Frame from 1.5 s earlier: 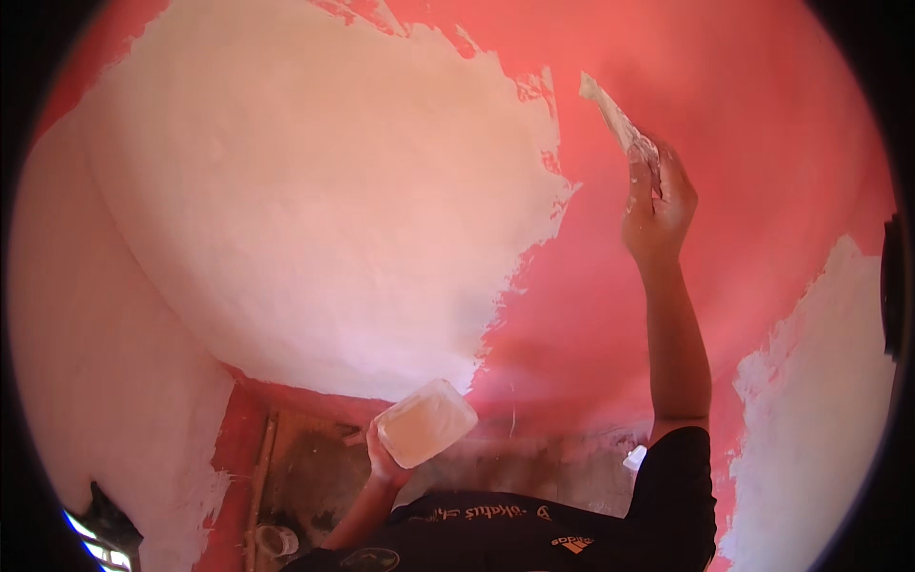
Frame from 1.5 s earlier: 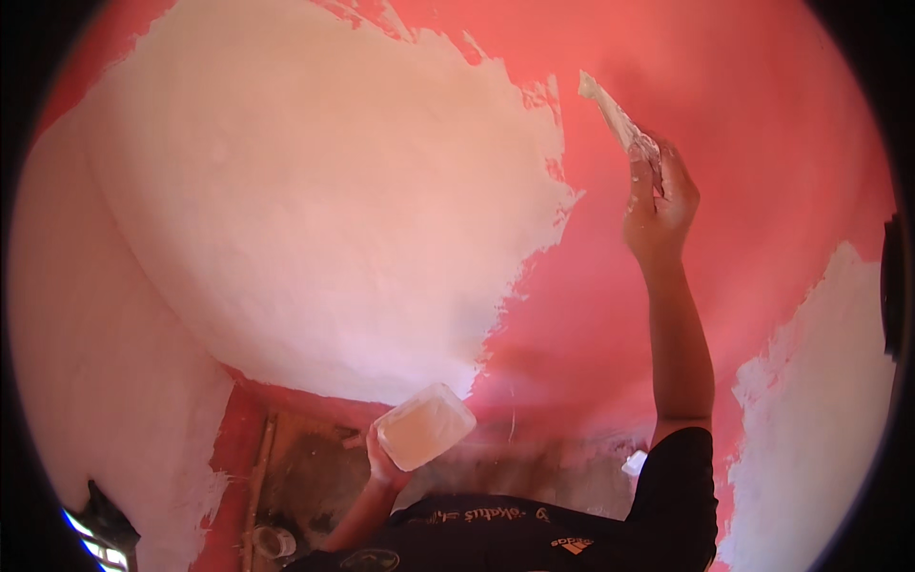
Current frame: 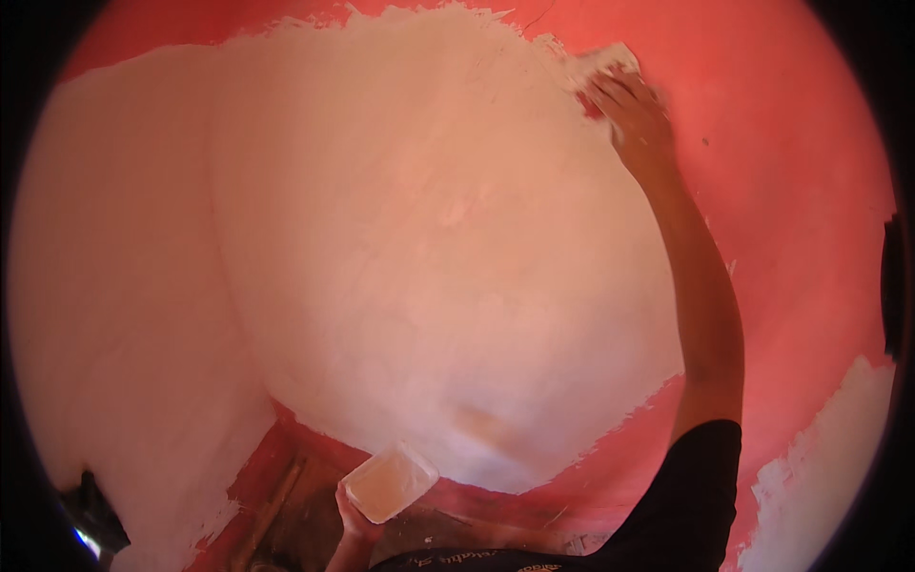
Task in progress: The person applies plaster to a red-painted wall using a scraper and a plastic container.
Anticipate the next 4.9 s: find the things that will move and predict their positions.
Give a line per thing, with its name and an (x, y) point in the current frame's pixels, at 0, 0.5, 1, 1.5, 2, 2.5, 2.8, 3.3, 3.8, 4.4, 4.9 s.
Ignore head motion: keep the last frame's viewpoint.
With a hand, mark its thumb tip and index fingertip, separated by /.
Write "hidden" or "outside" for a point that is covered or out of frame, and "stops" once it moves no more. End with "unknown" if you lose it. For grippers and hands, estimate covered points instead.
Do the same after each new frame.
rectangular plastic container of plaster: (389, 483) (398, 480) (404, 476) (412, 471) (408, 473) (404, 477) (399, 476) (388, 482) (387, 478) (389, 472) (395, 477)
wide scraper with dark red handle: (603, 74) (603, 58) (631, 81) (733, 185) (723, 211) (667, 130) (694, 141) (726, 245) (700, 271) (632, 243) (552, 183)
left hand: (335, 482)/(372, 468) (346, 473)/(383, 462) (355, 468)/(387, 458) (361, 459)/(393, 453) (360, 463)/(393, 457) (356, 465)/(391, 460) (351, 464)/(384, 457) (342, 470)/(375, 466) (344, 465)/(377, 460) (346, 470)/(375, 459) (349, 475)/(380, 464)
right hand: (615, 103)/(594, 87) (620, 77)/(602, 65) (644, 91)/(629, 78) (743, 201)/(734, 191) (730, 237)/(721, 221) (680, 155)/(662, 141) (712, 170)/(698, 152) (738, 274)/(731, 259) (708, 292)/(700, 281) (653, 275)/(636, 260) (560, 203)/(550, 203)

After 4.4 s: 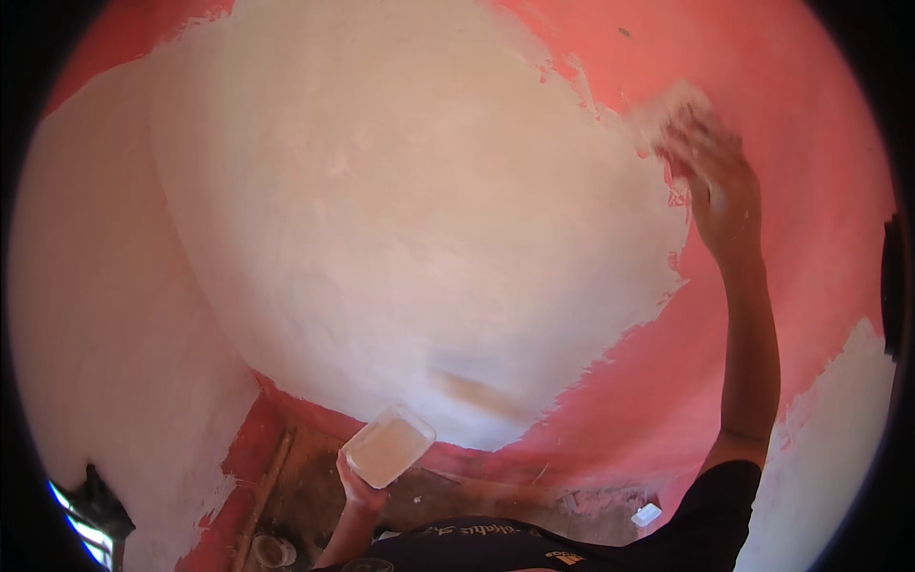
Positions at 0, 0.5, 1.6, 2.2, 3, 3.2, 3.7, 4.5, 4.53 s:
rectangular plastic container of plaster: (389, 446) (396, 452) (400, 457) (390, 460) (391, 462) (387, 461) (393, 462) stops
wide scraper with dark red handle: (669, 120) (567, 39) (705, 122) (697, 204) (733, 183) (593, 154) (676, 169) (673, 75) (673, 68)
left hand: (339, 449)/(370, 432) (342, 456)/(377, 438) (351, 447)/(386, 439) (343, 453)/(376, 443) (348, 449)/(384, 444) (341, 453)/(375, 445) (348, 452)/(382, 442) stops
right hand: (698, 160)/(676, 139) (581, 61)/(568, 63) (719, 160)/(709, 138) (700, 227)/(695, 210) (723, 189)/(736, 175) (619, 180)/(625, 152) (695, 166)/(688, 153) (672, 96)/(675, 71) (669, 93)/(672, 67)

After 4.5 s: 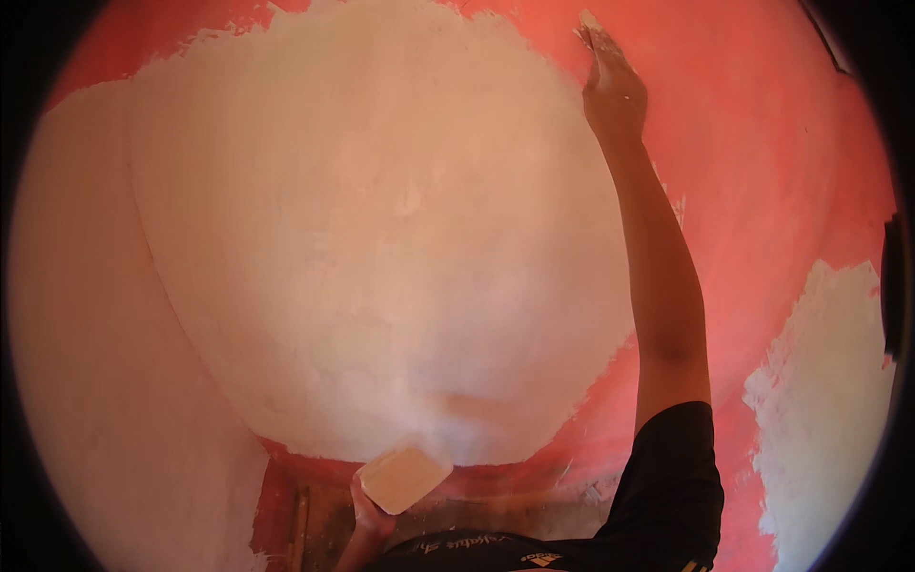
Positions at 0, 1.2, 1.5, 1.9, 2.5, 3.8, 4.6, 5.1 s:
rectangular plastic container of plaster: (405, 478) (388, 486) (390, 486) (392, 481) (384, 489) (381, 487) (360, 500) (370, 502)
wide scraper with dark red handle: (590, 31) (583, 5) (582, 43) (537, 22) (648, 50) outside (372, 51) (498, 68)
left hand: (354, 473)/(389, 462) (341, 482)/(374, 466) (342, 483)/(375, 467) (346, 483)/(376, 466) (346, 490)/(371, 478) (344, 494)/(367, 477) (328, 515)/(345, 495) (339, 517)/(352, 498)
right hand: (591, 57)/(590, 31) (590, 41)/(565, 12) (585, 59)/(568, 37) (544, 43)/(535, 17) (633, 62)/(634, 51) (511, 4)/outside (379, 67)/(368, 41) (500, 90)/(493, 61)

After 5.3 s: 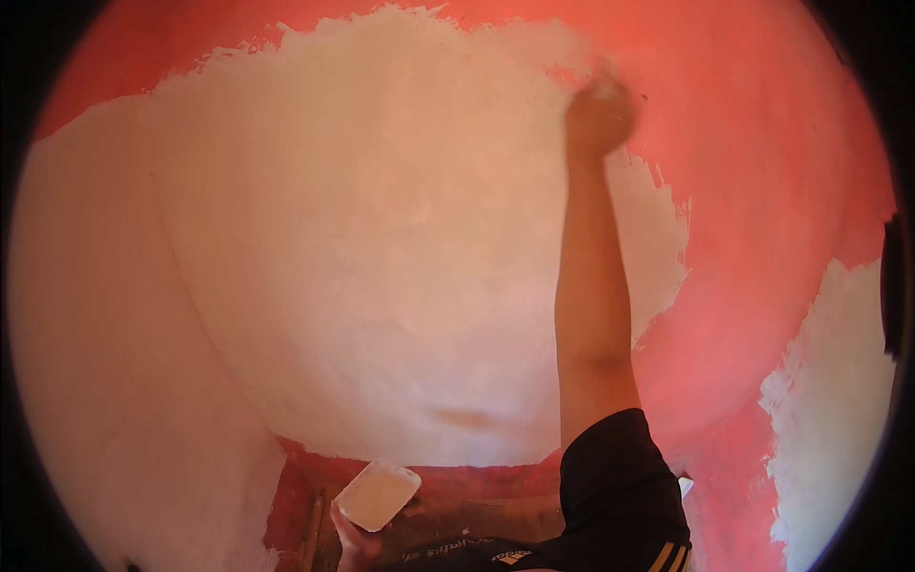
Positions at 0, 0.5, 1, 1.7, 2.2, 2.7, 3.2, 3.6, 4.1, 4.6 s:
rectangular plastic container of plaster: (377, 495) (381, 495) (380, 499) (379, 498) (387, 494) (381, 504) (394, 496) (458, 474) (495, 478) (524, 479)
wide scraper with dark red handle: (603, 77) (553, 77) (486, 109) (613, 55) (603, 63) (481, 318) (486, 457) (520, 460) (545, 457) (542, 462)
left hand: (330, 503)/(365, 489) (334, 499)/(371, 485) (330, 502)/(362, 485) (335, 504)/(366, 491) (340, 497)/(372, 485) (331, 501)/(366, 484) (344, 495)/(373, 481) (411, 475)/(432, 461) (451, 487)/(472, 467) (471, 464)/(498, 454)
right hand: (595, 86)/(598, 61) (553, 89)/(543, 67) (509, 110)/(493, 97) (576, 72)/(575, 48) (593, 85)/(589, 55) (508, 321)/(507, 299) (503, 465)/(514, 438) (534, 452)/(529, 431) (558, 449)/(554, 429) (563, 459)/(552, 454)

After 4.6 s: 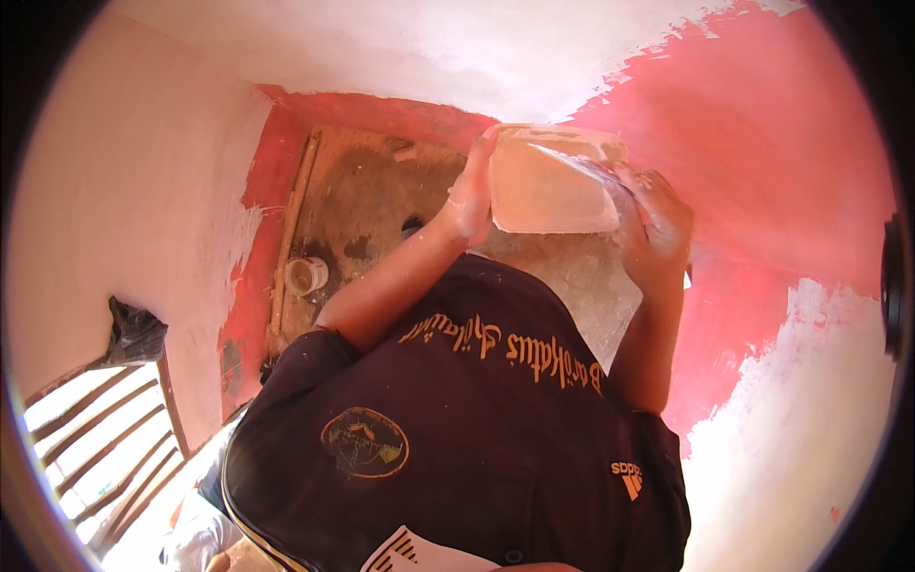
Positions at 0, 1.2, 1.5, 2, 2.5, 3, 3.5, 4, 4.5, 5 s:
rectangular plastic container of plaster: (555, 182) (559, 207) (560, 212) (569, 203) (559, 212) (559, 220) (553, 196) (552, 131) (536, 120) (484, 114)
wide scraper with dark red handle: (589, 170) (578, 225) (584, 195) (581, 214) (577, 213) (600, 187) (617, 159) (634, 96) (778, 20) hidden
left hand: (487, 124)/(536, 128) (508, 122)/(553, 143) (518, 120)/(567, 147) (523, 118)/(569, 146) (519, 124)/(562, 155) (534, 148)/(563, 164) (506, 119)/(553, 142) (487, 55)/(543, 86) (494, 50)/(544, 84) (440, 60)/(474, 86)
right hand: (620, 187)/(609, 168) (612, 229)/(598, 197) (620, 203)/(603, 168) (612, 222)/(598, 191) (600, 209)/(588, 174) (632, 168)/(617, 137) (656, 143)/(645, 115) (675, 93)/(662, 66) unknown

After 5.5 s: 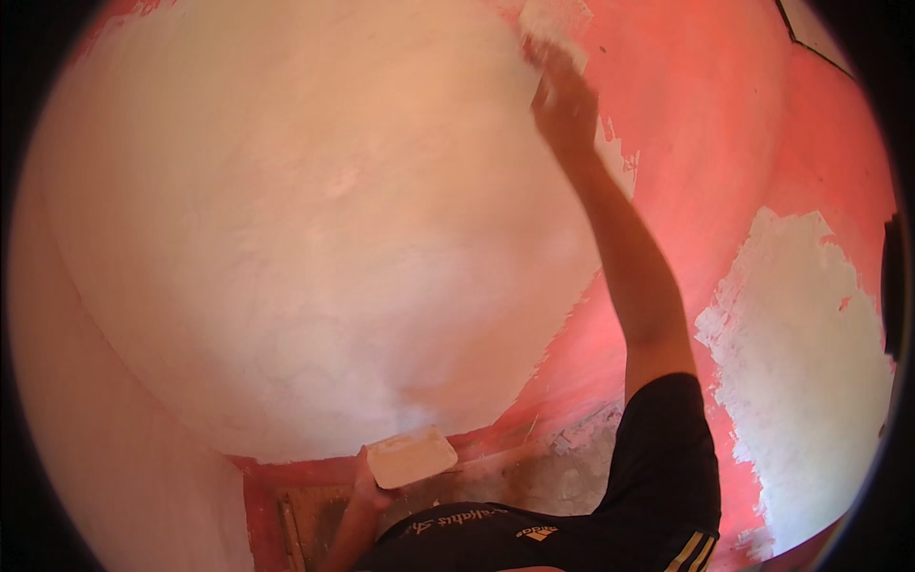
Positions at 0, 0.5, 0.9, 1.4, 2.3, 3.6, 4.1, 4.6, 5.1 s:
rectangular plastic container of plaster: (412, 456) (410, 474) (408, 473) (398, 474) (396, 477) (393, 471) (376, 470) (350, 443) (366, 439)
wide scraper with dark red handle: (546, 37) (617, 12) (493, 187) (528, 93) (551, 19) (621, 36) (534, 46) (554, 46) (619, 77)
left hand: (363, 444)/(398, 441) (364, 462)/(395, 464) (363, 459)/(395, 459) (353, 460)/(385, 457) (343, 468)/(376, 459) (347, 467)/(378, 454) (333, 469)/(366, 453) (296, 433)/(333, 422) (315, 441)/(345, 425)
right hand: (546, 80)/(530, 51) (616, 28)/(612, 15) (521, 202)/(493, 176) (556, 105)/(535, 82) (545, 40)/(543, 21) (603, 41)/(605, 36) (523, 55)/(520, 32) (539, 62)/(545, 42) (613, 72)/(619, 70)

